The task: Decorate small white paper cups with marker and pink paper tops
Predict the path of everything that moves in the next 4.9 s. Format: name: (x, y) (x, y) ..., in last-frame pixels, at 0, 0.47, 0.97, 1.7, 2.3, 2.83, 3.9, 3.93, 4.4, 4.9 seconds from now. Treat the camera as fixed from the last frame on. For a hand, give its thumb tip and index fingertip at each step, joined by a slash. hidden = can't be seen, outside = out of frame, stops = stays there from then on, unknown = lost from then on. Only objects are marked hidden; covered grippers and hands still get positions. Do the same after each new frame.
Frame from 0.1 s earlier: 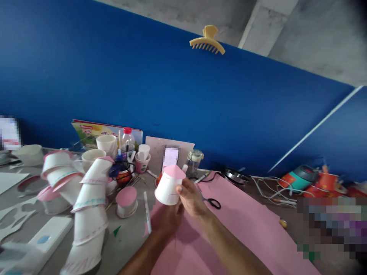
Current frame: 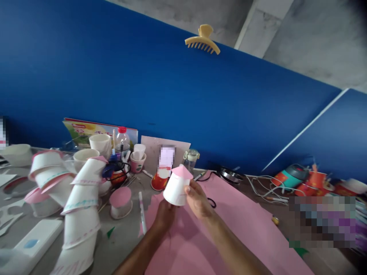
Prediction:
white paper cup with pink cone top: (178, 186) (188, 200) (192, 216) (197, 243) (196, 241) (195, 239) (171, 190) (171, 190) (180, 196) (173, 194)
red paper cup: (159, 180) (159, 180) (159, 180) (159, 180) (156, 178) (141, 181) stops
white and teal marker: (147, 173) (147, 173) (147, 173) (147, 173) (147, 173) (149, 176) (186, 190) (187, 192) (190, 206) (184, 199)
left hand: (179, 196)/(182, 197) (191, 208)/(191, 195) (182, 220)/(206, 214) (180, 256)/(212, 245) (182, 254)/(211, 251) (180, 250)/(211, 244) (167, 191)/(175, 184) (167, 191)/(175, 184) (173, 193)/(183, 188) (168, 191)/(173, 185)
right hand: (186, 186)/(174, 180) (190, 201)/(187, 201) unknown

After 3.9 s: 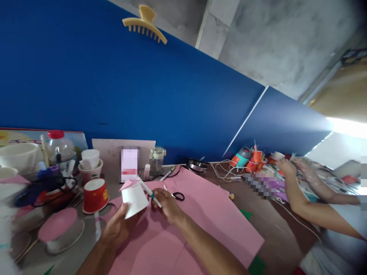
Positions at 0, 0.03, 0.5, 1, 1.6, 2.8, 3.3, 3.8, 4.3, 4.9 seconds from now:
white paper cup with pink cone top: (134, 198) (134, 198) (141, 203) (136, 202) (143, 208) (144, 203) stops
white and teal marker: (150, 193) (151, 195) (156, 209) (151, 203) (159, 211) (174, 189) (166, 218) (167, 216) stops
translucent marker cap: (140, 181) (142, 184) hidden hidden hidden (156, 209) stops
left hand: (127, 201)/(139, 189) (128, 201)/(139, 189) (133, 201)/(147, 192) (129, 200)/(138, 191) (133, 205)/(143, 202) (139, 195)/(146, 192) (139, 196)/(148, 199) stops
right hand: (154, 189)/(149, 199) (155, 191)/(150, 201) (152, 208)/(152, 209) (150, 201)/(152, 210) (156, 196)/(152, 201) (171, 189)/(173, 189) (155, 218)/(153, 211) (156, 214)/(154, 212) stops

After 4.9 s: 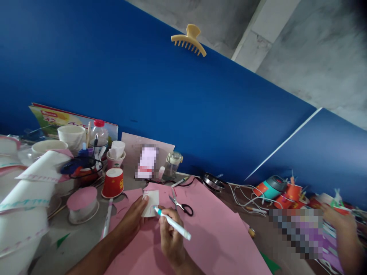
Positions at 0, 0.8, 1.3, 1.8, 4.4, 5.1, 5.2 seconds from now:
white and teal marker: (173, 223) (175, 220) (173, 227) (176, 220) (179, 215) stops
right hand: (164, 217)/(161, 214) (167, 215)/(163, 213) (165, 221)/(160, 221) (169, 214)/(164, 215) (172, 209)/(168, 211) stops

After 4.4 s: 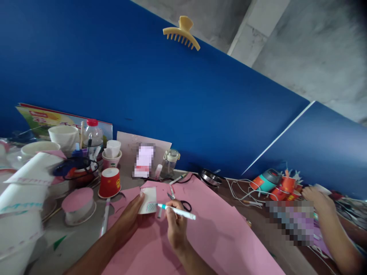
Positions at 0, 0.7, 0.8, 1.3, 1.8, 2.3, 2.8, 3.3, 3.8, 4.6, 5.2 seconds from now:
right hand: (170, 206)/(166, 208) (172, 205)/(168, 209) (172, 205)/(167, 208) (170, 206)/(165, 209) (170, 205)/(166, 210) (168, 208)/(164, 210) (169, 207)/(167, 213) (169, 208)/(166, 211) (165, 211)/(161, 213) (167, 210)/(164, 212) (167, 211)/(164, 216)

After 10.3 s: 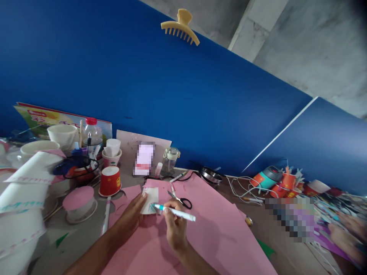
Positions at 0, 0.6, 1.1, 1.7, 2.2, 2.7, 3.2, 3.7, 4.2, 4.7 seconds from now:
white and teal marker: (175, 212) (178, 209) (183, 207) (180, 211) stops
right hand: (168, 206)/(164, 210) (171, 203)/(168, 208) (177, 199)/(173, 195) (175, 205)/(165, 204) (172, 205)/(164, 205) (171, 206)/(162, 209) stops

